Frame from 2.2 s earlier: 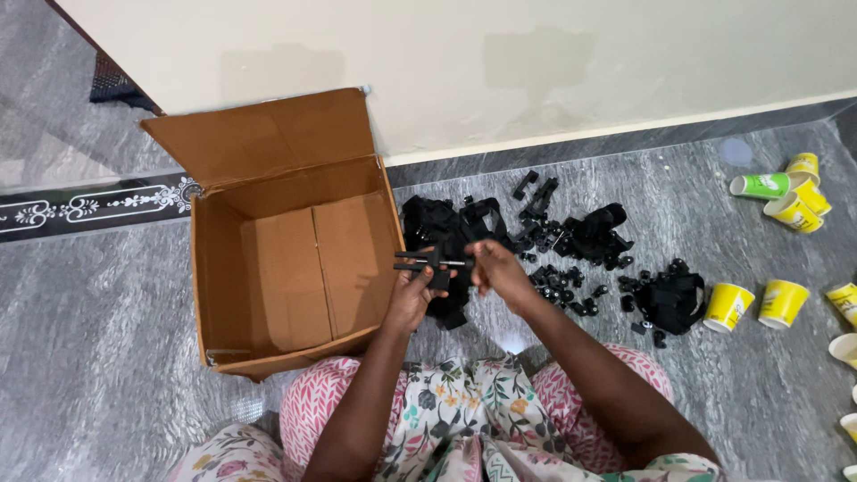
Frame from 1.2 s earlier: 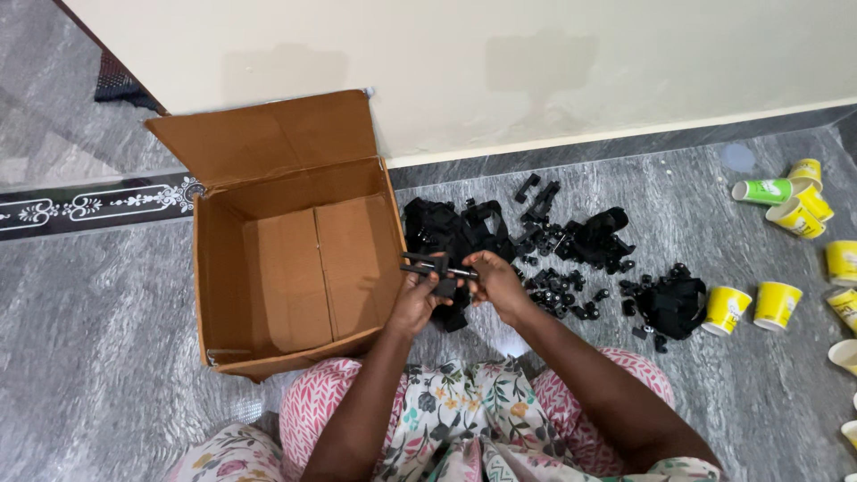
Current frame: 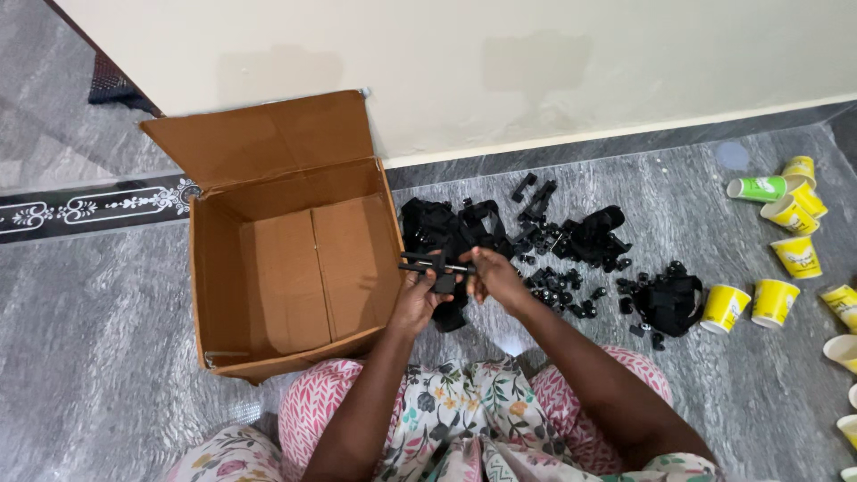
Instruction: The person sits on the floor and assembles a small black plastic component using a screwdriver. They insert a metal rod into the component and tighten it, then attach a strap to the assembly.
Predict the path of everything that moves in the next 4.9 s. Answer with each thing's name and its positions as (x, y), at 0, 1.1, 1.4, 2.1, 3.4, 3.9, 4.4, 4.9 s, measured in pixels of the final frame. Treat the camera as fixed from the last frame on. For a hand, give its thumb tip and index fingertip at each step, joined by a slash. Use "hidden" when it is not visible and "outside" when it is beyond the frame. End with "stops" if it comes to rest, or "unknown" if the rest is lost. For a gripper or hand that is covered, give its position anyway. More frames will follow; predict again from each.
left hand: (430, 268)/(438, 253) (409, 266)/(436, 252) (434, 268)/(436, 254) (432, 270)/(437, 256) (433, 272)/(438, 254) (431, 271)/(437, 252) (435, 274)/(443, 256) (426, 269)/(437, 253)
right hand: (474, 251)/(463, 259) (470, 264)/(470, 259) (472, 269)/(471, 257) (465, 264)/(463, 266) (468, 272)/(466, 266) (468, 272)/(466, 262) (472, 251)/(478, 289) (464, 269)/(462, 266)

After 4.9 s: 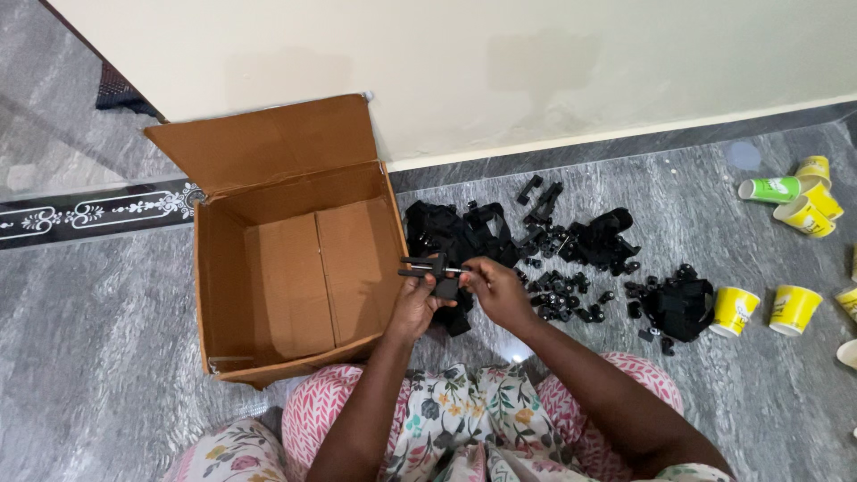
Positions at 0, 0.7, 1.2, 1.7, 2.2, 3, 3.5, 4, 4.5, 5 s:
left hand: (428, 273)/(439, 257) (435, 272)/(445, 259) (450, 279)/(450, 254) (445, 275)/(446, 252) (423, 266)/(441, 261) (422, 272)/(446, 267) (439, 276)/(453, 265) (445, 279)/(452, 262) stops
right hand: (465, 274)/(463, 270) (471, 262)/(469, 290) (479, 251)/(474, 279) (481, 252)/(477, 278) (467, 276)/(468, 271) (465, 287)/(462, 269) (474, 279)/(472, 265) stops

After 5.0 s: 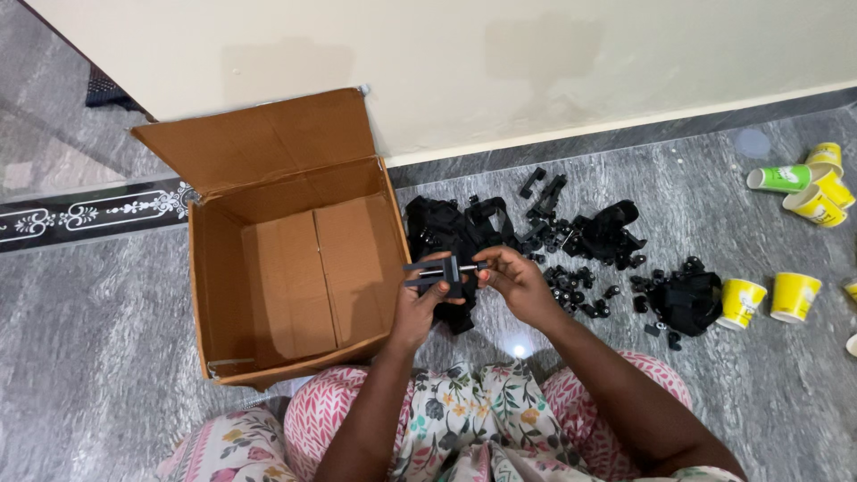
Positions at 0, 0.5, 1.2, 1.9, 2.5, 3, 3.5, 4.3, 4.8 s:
black plastic phone clamp with metal screw: (442, 274) (438, 274) (433, 271) (443, 276) (459, 250) (443, 263) (443, 267) (439, 273) (436, 268)
left hand: (448, 281)/(448, 255) (442, 278)/(444, 255) (431, 277)/(437, 254) (451, 282)/(450, 260) (415, 278)/(403, 255) (419, 279)/(413, 255) (425, 281)/(417, 254) (437, 289)/(416, 266) (434, 283)/(411, 264)
right hand: (480, 275)/(475, 262) (482, 275)/(476, 260) (486, 272)/(480, 260) (479, 277)/(475, 268) (518, 251)/(513, 240) (508, 263)/(502, 250) (503, 267)/(496, 256) (498, 266)/(492, 265) (503, 252)/(493, 259)

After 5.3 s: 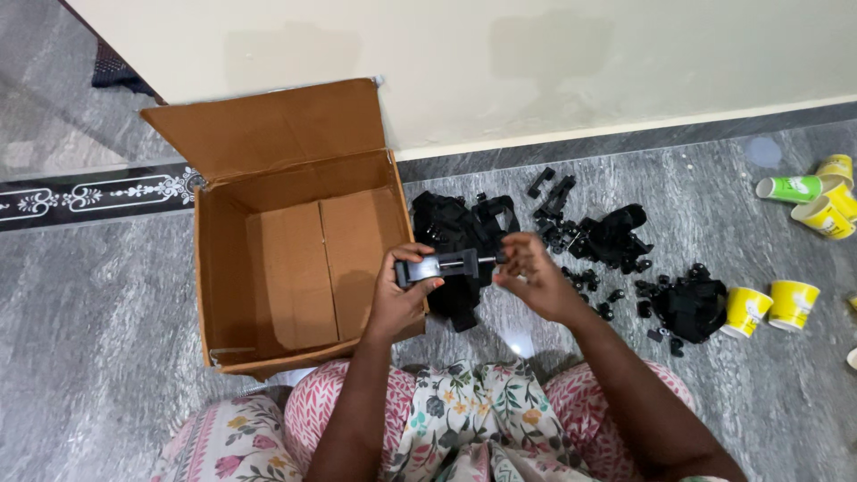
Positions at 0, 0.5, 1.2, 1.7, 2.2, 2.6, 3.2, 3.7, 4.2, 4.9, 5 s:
black plastic phone clamp with metal screw: (442, 266) (450, 271) (449, 270) (447, 268) (445, 267) (450, 269) (448, 269) (455, 273) (448, 271) (457, 283) (449, 284)
left hand: (440, 282)/(419, 262) (448, 286)/(429, 268) (448, 282)/(429, 265) (446, 283)/(426, 264) (446, 280)/(424, 262) (451, 282)/(429, 265) (450, 283)/(428, 264) (455, 285)/(434, 269) (449, 282)/(427, 266) (442, 271)/(437, 271) (433, 260)/(435, 269)
right hand: (499, 276)/(502, 250) (509, 246)/(514, 279) (515, 239)/(513, 280) (507, 250)/(509, 279) (503, 259)/(500, 265) (514, 253)/(503, 250) (504, 264)/(499, 263) (508, 245)/(514, 288) (501, 265)/(494, 267) (501, 272)/(467, 270) (482, 278)/(463, 279)

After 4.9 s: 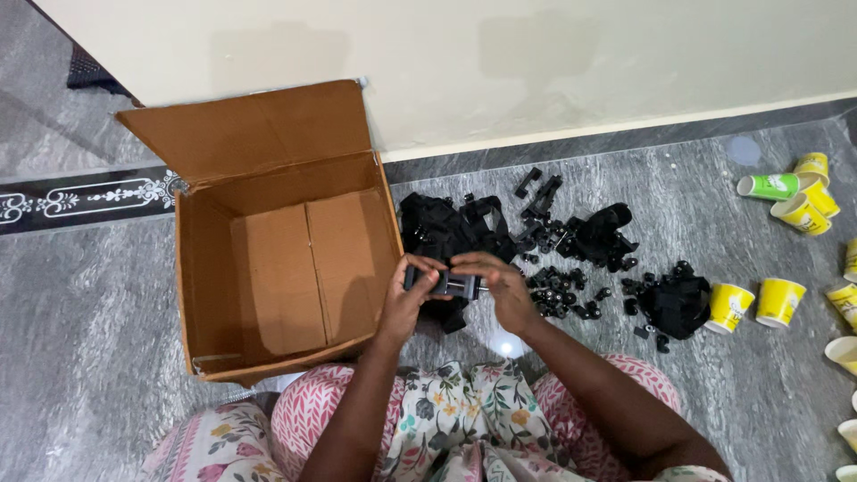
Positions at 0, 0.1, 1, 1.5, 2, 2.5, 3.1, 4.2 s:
black plastic phone clamp with metal screw: (447, 284) (439, 285) (446, 287) (445, 284) (427, 275) (423, 276) stops
left hand: (433, 272)/(427, 272) (424, 261)/(425, 270) (432, 268)/(434, 277) (422, 259)/(428, 273) (399, 254)/(403, 266) (395, 256)/(399, 266) stops
right hand: (491, 273)/(457, 271) (472, 279)/(453, 280) (467, 273)/(463, 282) (460, 294)/(456, 280) (473, 277)/(471, 276) (473, 278)/(469, 274) (480, 281)/(478, 265) (490, 267)/(490, 264)

